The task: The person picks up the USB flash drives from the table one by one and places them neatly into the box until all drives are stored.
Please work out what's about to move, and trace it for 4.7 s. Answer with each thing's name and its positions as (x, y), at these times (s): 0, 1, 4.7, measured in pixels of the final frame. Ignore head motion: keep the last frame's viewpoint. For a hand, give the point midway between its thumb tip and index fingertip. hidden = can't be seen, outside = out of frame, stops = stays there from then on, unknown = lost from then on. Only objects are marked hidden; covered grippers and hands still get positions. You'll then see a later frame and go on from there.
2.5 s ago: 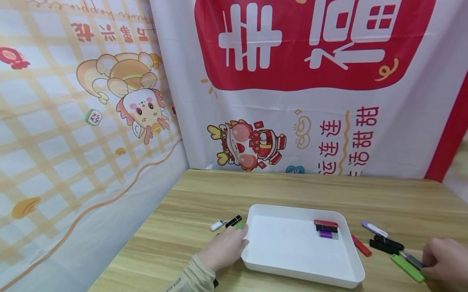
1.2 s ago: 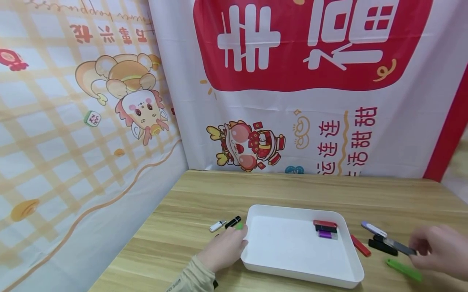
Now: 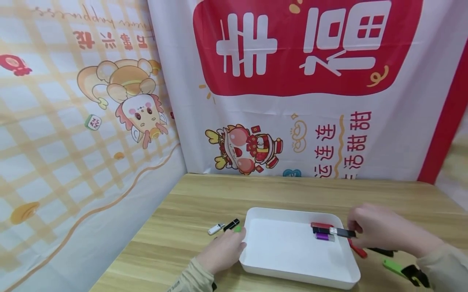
gray USB flash drive: (343, 233) (324, 240) (326, 242)
right hand: (347, 240) (325, 240) unknown

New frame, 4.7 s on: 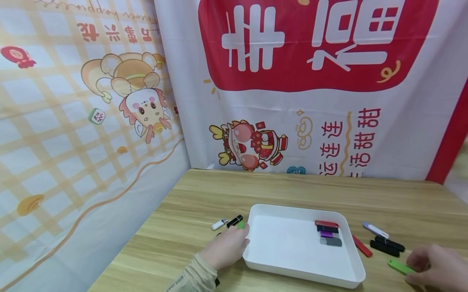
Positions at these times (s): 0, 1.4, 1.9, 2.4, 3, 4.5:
green USB flash drive: hidden hidden hidden (396, 249) (384, 244) (331, 242)

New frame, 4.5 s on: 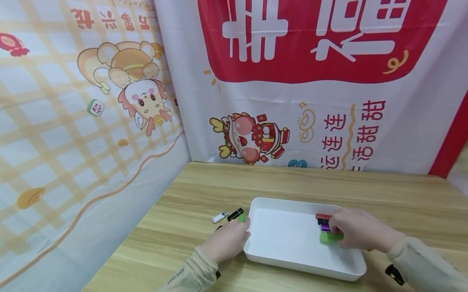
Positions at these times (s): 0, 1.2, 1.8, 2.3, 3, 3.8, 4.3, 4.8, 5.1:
right hand: (334, 239) (343, 226) (364, 238) (361, 236) (359, 234) (358, 233) (358, 235) stops

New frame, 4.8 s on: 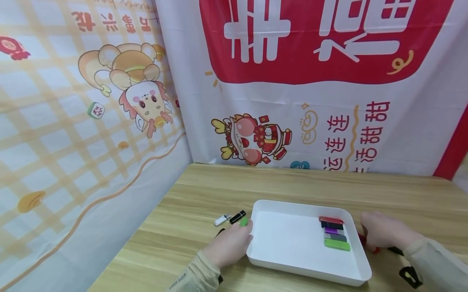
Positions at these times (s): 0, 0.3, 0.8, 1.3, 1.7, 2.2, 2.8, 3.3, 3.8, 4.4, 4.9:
red USB flash drive: (367, 242) (366, 241) (368, 232) (373, 221) (368, 218) (353, 220) (338, 229) (335, 244) (334, 248) stops
right hand: (364, 239) (366, 239) (370, 237) (373, 229) (367, 226) (349, 229) (338, 238) (335, 248) stops

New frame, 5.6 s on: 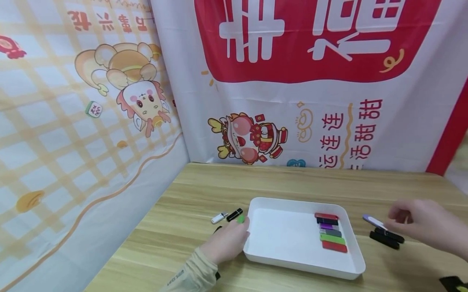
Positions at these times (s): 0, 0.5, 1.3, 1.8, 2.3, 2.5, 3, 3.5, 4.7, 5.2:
black USB flash drive: (385, 240) (385, 240) (381, 238) (381, 238) (380, 237) (380, 237) (380, 237) (380, 237) (383, 236) (381, 228)
right hand: (381, 224) (389, 234) (385, 239) (384, 239) (382, 240) (381, 241) (382, 240) (384, 240) (385, 240) (382, 234)

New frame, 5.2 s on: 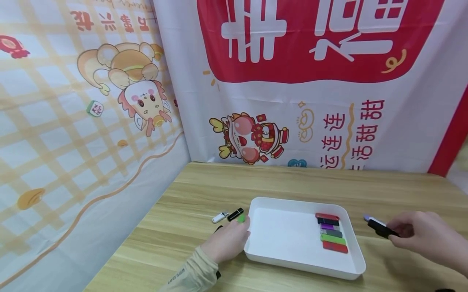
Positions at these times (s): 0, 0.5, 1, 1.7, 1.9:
black USB flash drive: (382, 230) (353, 233) (336, 243) (335, 252) (335, 252)
right hand: (383, 235) (352, 239) (337, 249) (340, 253) (340, 253)

